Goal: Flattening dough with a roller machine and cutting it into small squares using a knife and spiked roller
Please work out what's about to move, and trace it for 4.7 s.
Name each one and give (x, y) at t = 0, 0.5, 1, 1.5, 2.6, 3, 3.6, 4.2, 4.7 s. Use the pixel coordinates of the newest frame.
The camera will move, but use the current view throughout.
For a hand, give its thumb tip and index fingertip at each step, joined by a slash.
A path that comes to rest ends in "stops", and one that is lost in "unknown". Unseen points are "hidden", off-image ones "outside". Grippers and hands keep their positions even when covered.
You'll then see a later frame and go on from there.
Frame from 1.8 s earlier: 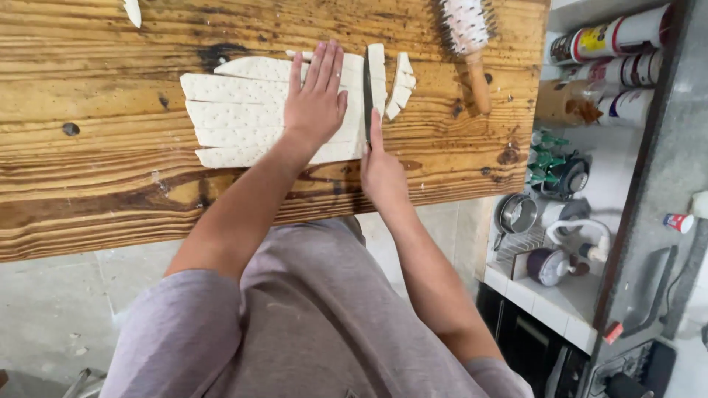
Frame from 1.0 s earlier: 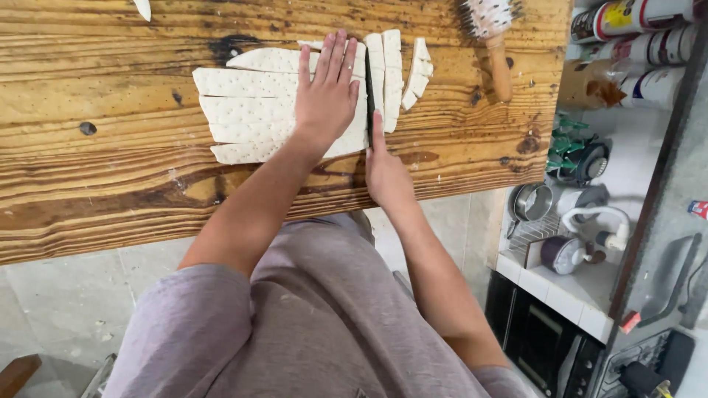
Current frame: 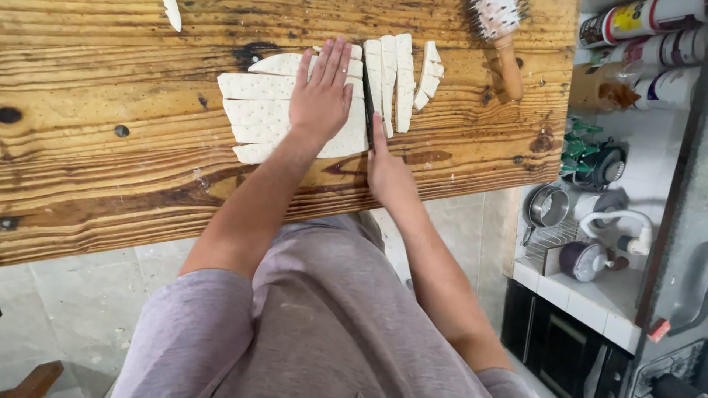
dark-bladed kitchen knife: (370, 111) (347, 76) (351, 110) (332, 84) (304, 97) (309, 125) (282, 104) (279, 110) (271, 142)
left hand: (355, 83)/(348, 44) (346, 82)/(338, 44) (343, 84)/(337, 45) (329, 91)/(320, 53) (303, 98)/(295, 58) (301, 98)/(294, 58) (278, 93)/(272, 52) (263, 95)/(257, 52) (261, 91)/(254, 51)
right hand: (372, 154)/(380, 115) (341, 126)/(352, 80) (350, 155)/(361, 116) (328, 138)/(338, 89) (303, 139)/(312, 95) (307, 169)/(320, 130) (287, 161)/(292, 112) (278, 155)/(291, 112) (270, 187)/(281, 141)

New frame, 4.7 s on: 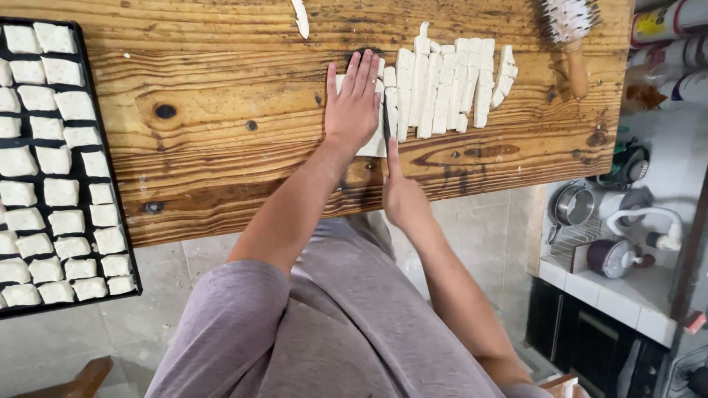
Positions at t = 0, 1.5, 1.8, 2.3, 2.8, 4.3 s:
dark-bladed kitchen knife: (387, 135) (382, 121) (359, 115) (359, 137) (359, 122) (384, 159)
left hand: (378, 91)/(375, 56) (354, 112)/(348, 77) (355, 117)/(351, 82) (353, 115)/(351, 81) (336, 113)/(328, 78) (355, 156)/(343, 134)
right hand: (385, 175)/(395, 134) (380, 160)/(388, 122) (353, 159)/(362, 116) (357, 182)/(367, 144) (357, 163)/(368, 125) (383, 200)/(391, 159)

